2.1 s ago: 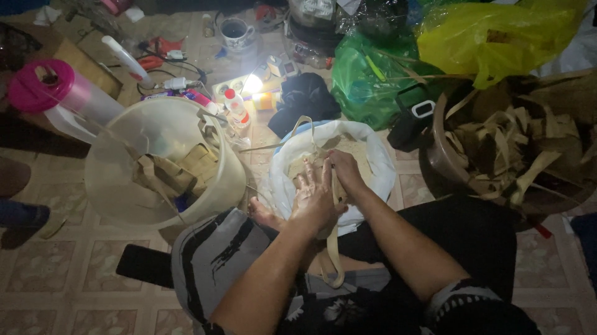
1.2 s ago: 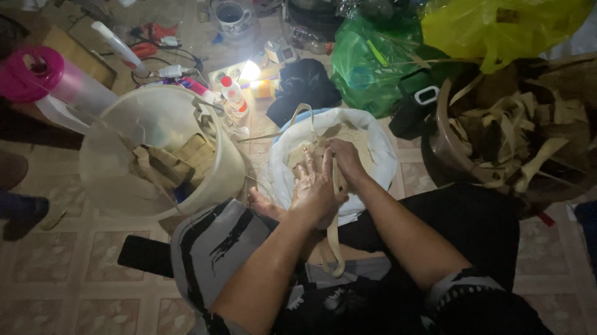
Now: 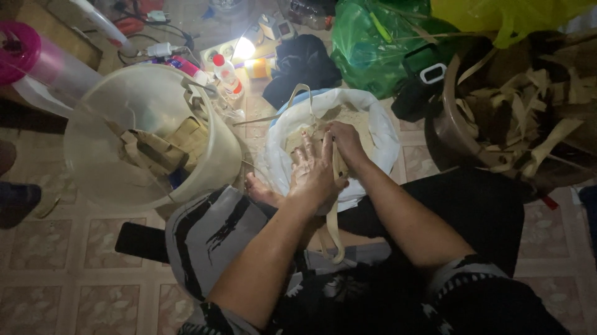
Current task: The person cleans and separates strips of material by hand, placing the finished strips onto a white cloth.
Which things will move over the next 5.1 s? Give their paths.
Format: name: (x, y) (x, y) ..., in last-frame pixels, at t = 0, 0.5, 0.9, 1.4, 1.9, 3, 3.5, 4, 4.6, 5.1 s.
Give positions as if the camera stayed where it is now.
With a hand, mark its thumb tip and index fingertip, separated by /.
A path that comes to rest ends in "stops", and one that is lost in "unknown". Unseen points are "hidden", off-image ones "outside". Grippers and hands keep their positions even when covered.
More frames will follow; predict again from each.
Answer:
left hand: (348, 184)/(325, 133) (347, 182)/(324, 133) (348, 184)/(326, 133) (350, 186)/(324, 133) (346, 181)/(324, 131) (337, 178)/(315, 121) (341, 177)/(314, 128) (345, 178)/(315, 125) (346, 149)/(329, 149) (340, 166)/(323, 126)
right hand: (330, 128)/(324, 134) (330, 128)/(325, 133) (330, 129)/(325, 133) (331, 125)/(325, 136) (332, 125)/(323, 130) (331, 135)/(339, 133) (347, 113)/(338, 105) (332, 143)/(323, 128) (337, 128)/(329, 124) (344, 123)/(344, 109)

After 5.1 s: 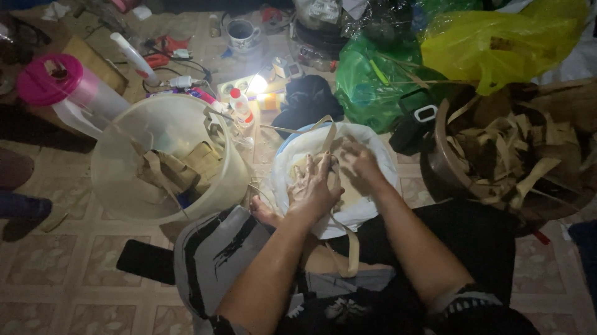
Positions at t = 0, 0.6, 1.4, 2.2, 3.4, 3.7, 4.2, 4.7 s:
left hand: (341, 192)/(326, 155) (344, 192)/(326, 154) (344, 193)/(327, 154) (343, 195)/(325, 154) (346, 201)/(327, 155) (347, 201)/(327, 156) (348, 205)/(330, 157) (348, 207)/(331, 159)
right hand: (345, 153)/(344, 141) (346, 146)/(336, 146) (340, 159)/(346, 142) (329, 157)/(324, 159) (344, 158)/(339, 142) (338, 164)/(331, 150) (341, 155)/(333, 153) (335, 156)/(327, 158)

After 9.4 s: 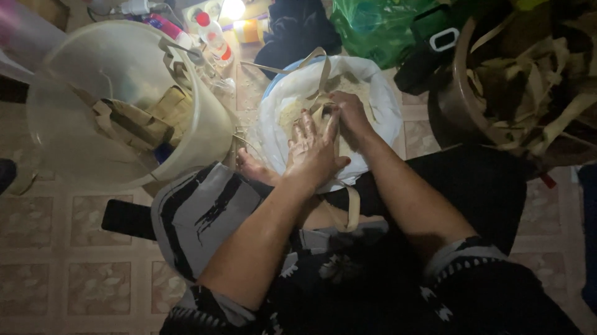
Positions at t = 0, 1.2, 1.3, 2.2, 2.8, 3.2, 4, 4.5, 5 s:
right hand: (330, 100)/(318, 102) (327, 102)/(322, 102) (322, 99)/(323, 103) (336, 98)/(330, 99) (340, 90)/(331, 85) (331, 96)/(328, 98) (342, 85)/(339, 75) (336, 83)/(329, 78) (341, 88)/(332, 83)

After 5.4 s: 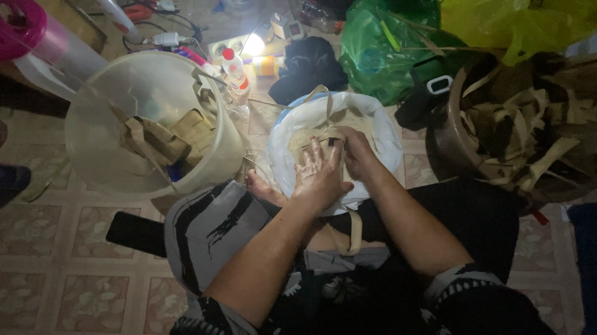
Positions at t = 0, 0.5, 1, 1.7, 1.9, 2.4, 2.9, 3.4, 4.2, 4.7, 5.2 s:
right hand: (336, 141)/(325, 133) (338, 124)/(330, 122) (334, 124)/(329, 128) (333, 127)/(327, 133) stops

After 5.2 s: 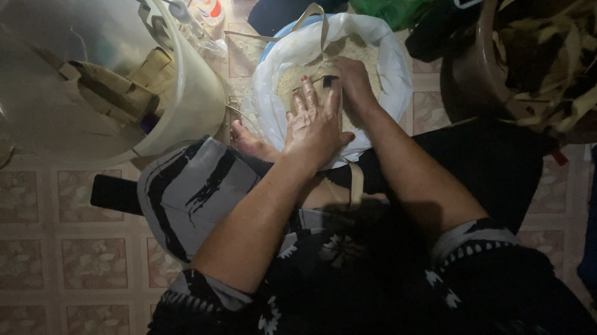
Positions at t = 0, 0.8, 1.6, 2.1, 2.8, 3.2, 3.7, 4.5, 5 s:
right hand: (330, 66)/(323, 72) (329, 66)/(322, 74) (325, 66)/(322, 75) (329, 62)/(319, 69) (333, 60)/(324, 64) (326, 64)/(325, 72) (337, 61)/(331, 55) (339, 63)/(329, 58) (327, 60)/(322, 71)

